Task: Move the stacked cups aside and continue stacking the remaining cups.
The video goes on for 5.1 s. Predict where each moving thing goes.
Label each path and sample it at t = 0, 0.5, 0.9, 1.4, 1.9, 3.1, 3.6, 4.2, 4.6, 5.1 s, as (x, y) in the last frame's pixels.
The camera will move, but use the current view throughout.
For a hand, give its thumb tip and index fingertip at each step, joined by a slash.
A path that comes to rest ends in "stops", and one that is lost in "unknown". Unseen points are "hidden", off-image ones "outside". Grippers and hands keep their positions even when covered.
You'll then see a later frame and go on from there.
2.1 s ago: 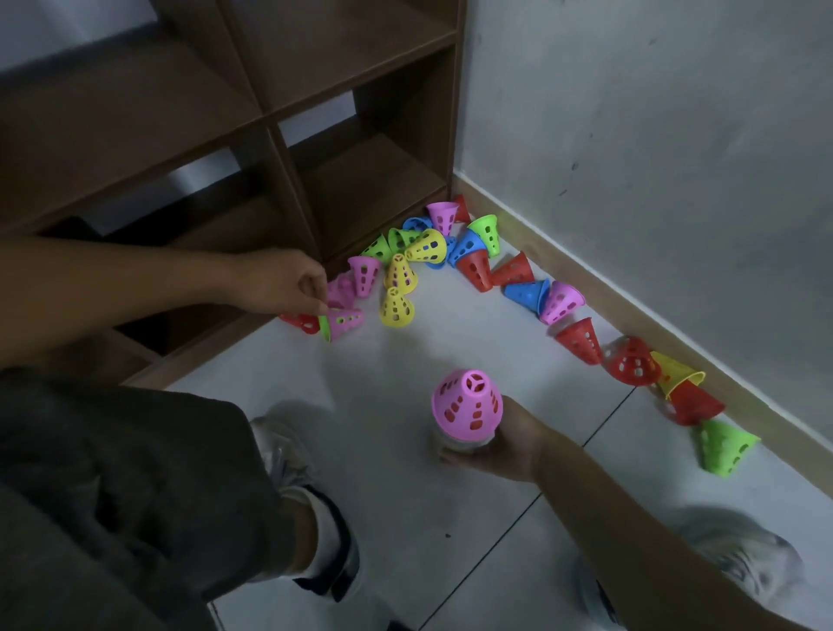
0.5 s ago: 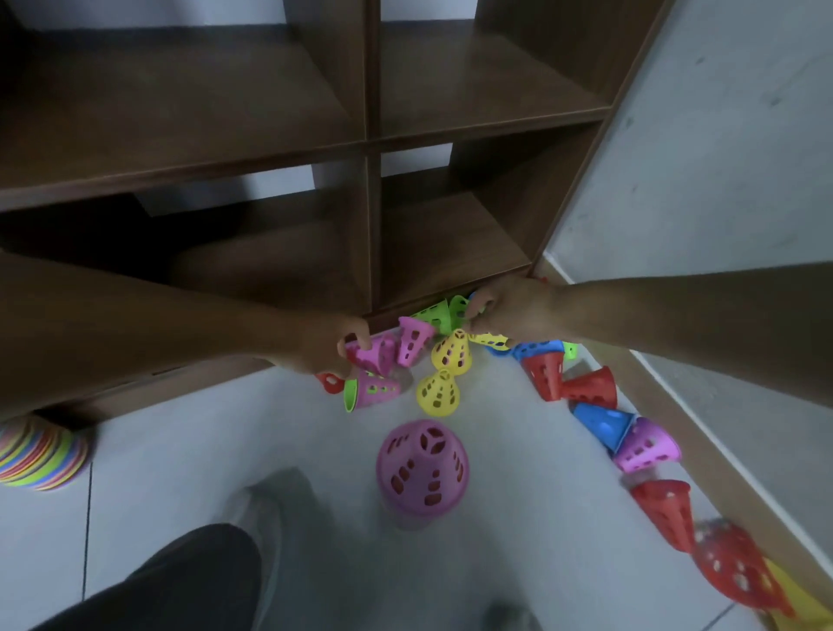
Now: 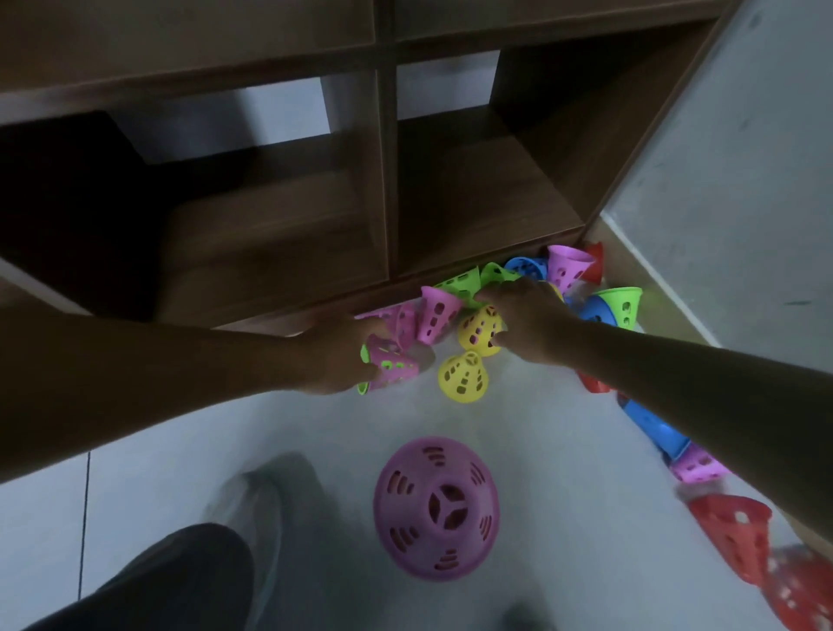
pink cup with green cup nested inside: (388, 370) (376, 389) (382, 352) (406, 331) (452, 403) hidden hidden hidden hidden hidden
yellow cup with pink cup nested inside: (552, 293) (550, 302) (504, 323) (544, 315) (615, 327) (442, 475) (444, 490) stops
yellow perforated cup: (480, 332) (480, 332) (480, 332) (480, 332) (480, 332) (480, 332) (480, 332) (480, 332) (480, 332) (494, 346)
left hand: (378, 373)/(390, 344) (367, 368)/(369, 365) (353, 348)/(353, 338) (333, 372)/(367, 309) (343, 474)/(393, 375) (346, 446)/(354, 435) (340, 384)/(340, 348) (343, 378)/(352, 317) (365, 357)/(351, 302) (384, 349)/(384, 315)
right hand: (492, 337)/(479, 293) (498, 341)/(486, 307) (514, 333)/(515, 299) (548, 331)/(573, 299) (662, 366)/(692, 250) (452, 515)/(462, 392) (530, 384)/(534, 346) (508, 383)/(543, 341) (462, 377)/(484, 334) (463, 376)/(474, 351)

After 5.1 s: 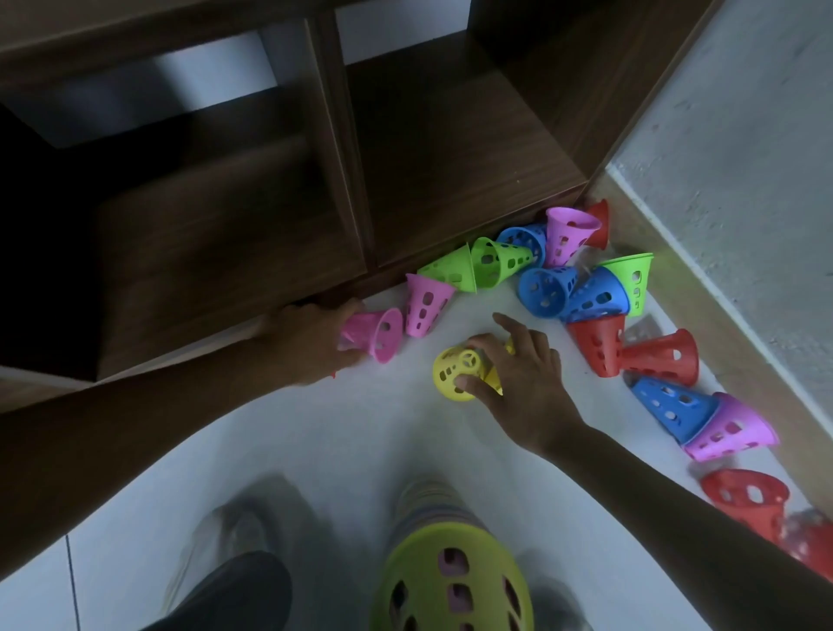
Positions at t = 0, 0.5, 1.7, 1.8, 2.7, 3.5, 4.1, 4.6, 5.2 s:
pink perforated cup: (374, 333) (377, 333) hidden hidden outside outside hidden hidden hidden
yellow perforated cup: (496, 372) (515, 397) hidden hidden outside outside outside outside outside
right hand: (460, 378)/(470, 345) (484, 372)/(491, 346) unknown

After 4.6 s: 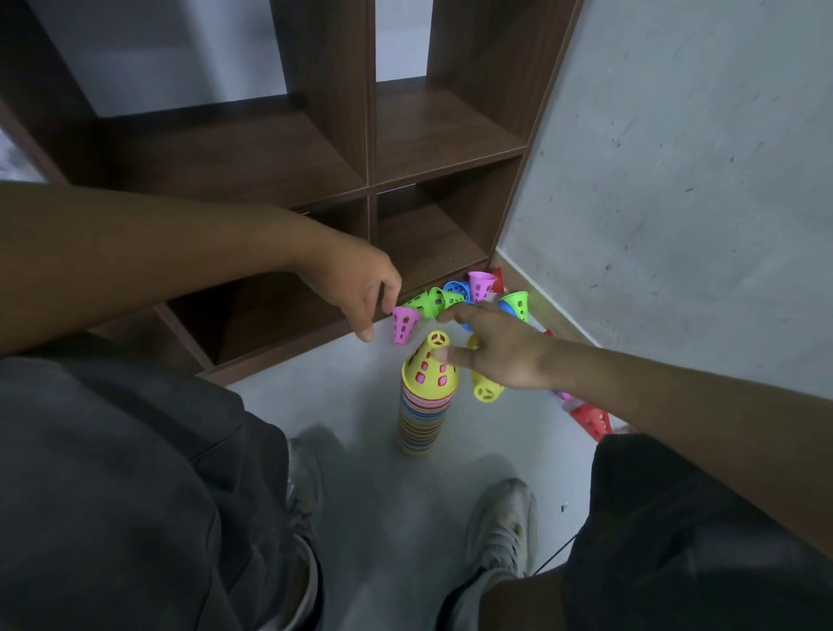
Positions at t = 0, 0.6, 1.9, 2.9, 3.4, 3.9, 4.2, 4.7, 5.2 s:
yellow perforated cup: (485, 373) (477, 308) (430, 374) stops
pink perforated cup: (405, 324) (405, 324) (405, 324) (408, 327) (386, 339) (374, 343) (385, 319) (410, 270) (411, 266)
green perforated cup: (422, 306) (422, 306) (422, 306) (426, 301) (415, 309) (401, 317) (411, 290) (433, 227) (437, 207)
blue perforated cup: (472, 314) (472, 314) (472, 314) (472, 314) (471, 312) (481, 309) (482, 287) (502, 255) (518, 251)
pink perforated cup: (480, 285) (480, 285) (480, 285) (480, 285) (483, 284) (482, 288) (483, 268) (502, 223) (531, 206)
left hand: (380, 332)/(393, 312) (478, 318)/(479, 271) (391, 340)/(398, 319) (411, 326)/(432, 292) (405, 327)/(425, 301) (383, 330)/(390, 324) (396, 306)/(401, 301) (419, 252)/(427, 236) (427, 236)/(430, 217)
right hand: (437, 346)/(435, 316) (521, 200)/(474, 237) (519, 282)/(521, 293) (470, 307)/(486, 269) (473, 313)/(488, 279) (498, 296)/(495, 290) (491, 279)/(488, 276) (521, 242)/(524, 244) (544, 235)/(543, 238)

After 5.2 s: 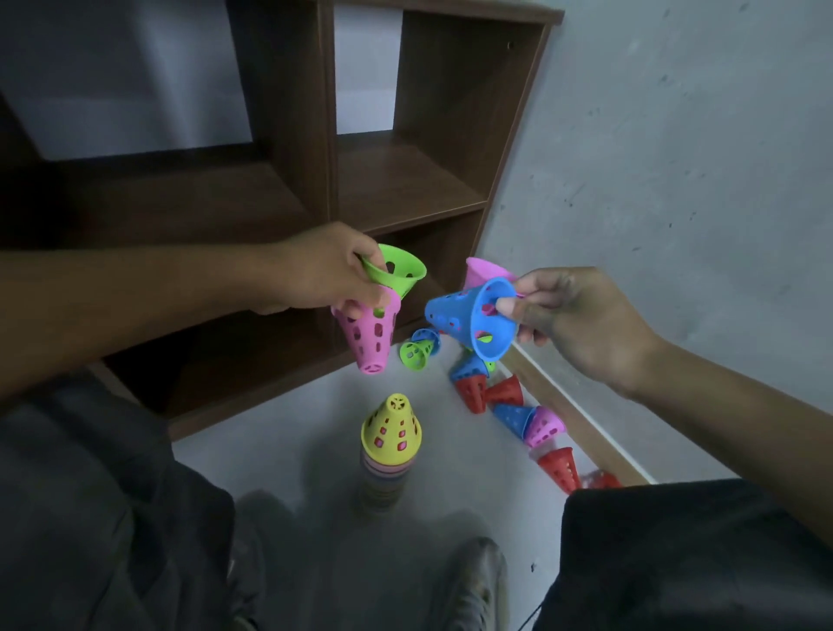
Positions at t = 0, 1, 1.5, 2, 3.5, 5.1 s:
pink perforated cup: (368, 328) (363, 357) (345, 367) (345, 382) (332, 349) (366, 308)
green perforated cup: (394, 271) (393, 290) (381, 302) (387, 326) (383, 309) (422, 348)
blue perforated cup: (474, 319) (409, 332) (397, 370) (394, 417) hidden hidden
pink perforated cup: (485, 275) (454, 277) (433, 322) (438, 359) (383, 421) (383, 421)
left hand: (384, 299)/(388, 279) (409, 294)/(401, 306) (406, 330)/(386, 325) (404, 350)/(383, 349) (395, 314)/(369, 323) (391, 271)/(381, 292)
right hand: (499, 303)/(499, 305) (461, 325)/(446, 301) (413, 391)/(424, 344) (438, 415)/(437, 383) (436, 397)/(435, 410) (457, 327)/(448, 345)

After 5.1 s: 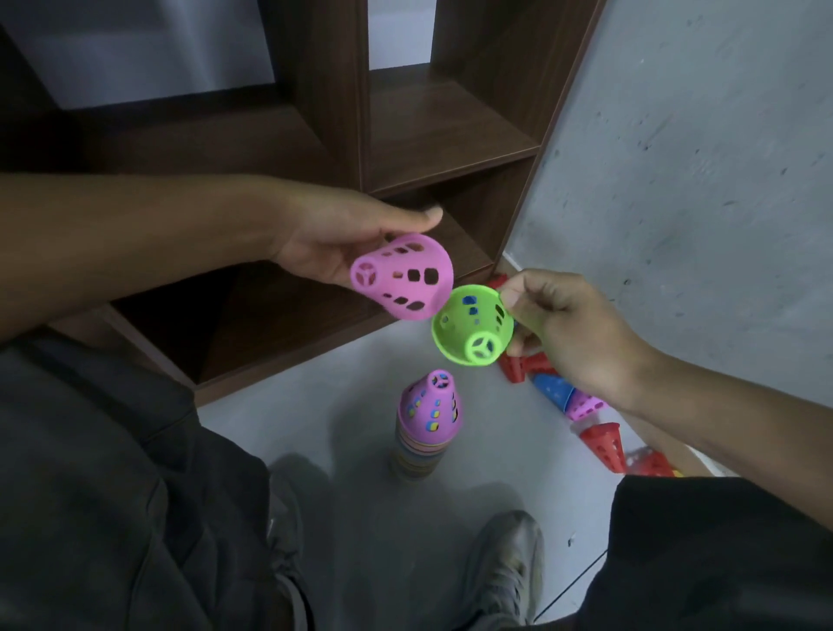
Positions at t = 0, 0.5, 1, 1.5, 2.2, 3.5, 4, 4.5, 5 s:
pink perforated cup: (405, 276) (415, 272) (429, 271) (448, 293) (432, 407) stops
green perforated cup: (472, 327) (449, 395) (433, 405) (433, 405) hidden hidden hidden hidden hidden
green perforated cup: (451, 319) (451, 319) (451, 319) (451, 319) (451, 319) (458, 317) (464, 322) (456, 330) (467, 303)
blue perforated cup: (464, 301) (464, 301) (464, 301) (464, 301) (464, 301) (473, 300) (472, 296) (465, 308) (480, 284)
blue perforated cup: (508, 332) (508, 332) (508, 332) (508, 332) (508, 332) (508, 332) (500, 335) (497, 344) (519, 302)
red perforated cup: (512, 368) (512, 368) (512, 368) (512, 368) (512, 368) (512, 368) (511, 357) (505, 367) (525, 328)
left hand: (435, 232)/(422, 257) (429, 245)/(430, 263) (427, 248)/(432, 252) (433, 259)/(429, 267) (433, 274)/(432, 274) (471, 320)/(476, 287) (470, 331)/(476, 307) (464, 329)/(466, 318) (488, 301)/(490, 293)
right hand: (509, 298)/(498, 319) (490, 366)/(475, 384) (455, 296)/(461, 266) (465, 288)/(465, 257) (445, 348)/(449, 319) (511, 338)/(507, 314) (504, 355)/(506, 344) (501, 352)/(506, 343) (530, 305)/(532, 305)

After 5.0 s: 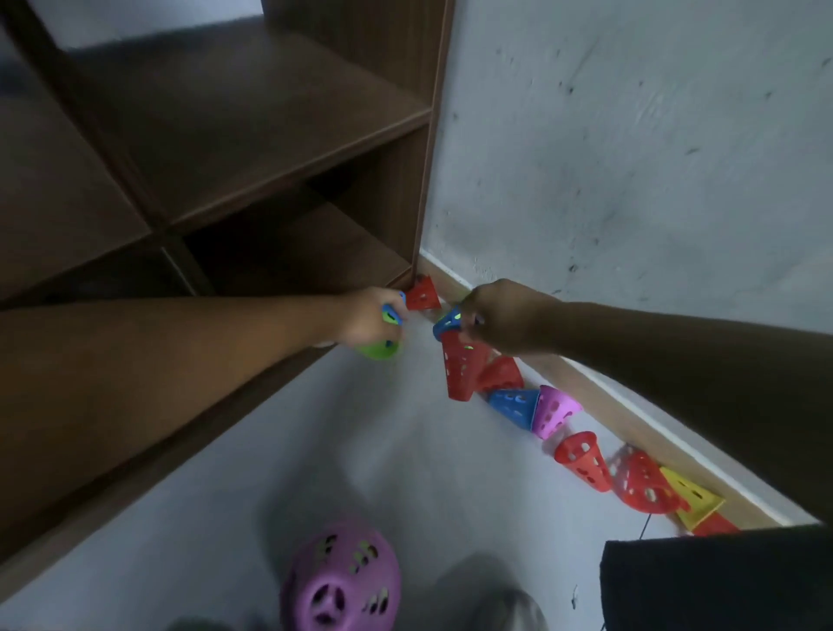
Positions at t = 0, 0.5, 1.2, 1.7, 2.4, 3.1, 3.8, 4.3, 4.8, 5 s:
green perforated cup: (381, 341) (339, 337) (259, 345) (251, 375) outside hidden hidden hidden hidden hidden
blue perforated cup: (392, 314) (375, 291) (303, 268) (270, 306) (302, 582) outside outside outside hidden hidden
blue perforated cup: (449, 324) (487, 329) (413, 397) (454, 406) (584, 372) (552, 409) (483, 447) (459, 345) (398, 394) (375, 442)
red perforated cup: (463, 364) (491, 425) (392, 606) (391, 591) (509, 453) (465, 462) (372, 463) outside (343, 630) (343, 628)
left hand: (409, 332)/(410, 317) (387, 281)/(402, 276) (320, 231)/(302, 250) (311, 276)/(356, 308) (323, 564)/(355, 462) outside/(370, 567) (432, 588)/(401, 331) outside/(314, 611) outside/(383, 542) outside/(373, 495)
right hand: (464, 326)/(466, 323) (506, 365)/(515, 378) (424, 457)/(433, 468) (421, 452)/(433, 472) (539, 369)/(552, 398) (510, 380)/(495, 394) (452, 399)/(420, 388) (499, 338)/(476, 276) (471, 400)/(433, 353) (455, 429)/(403, 391)

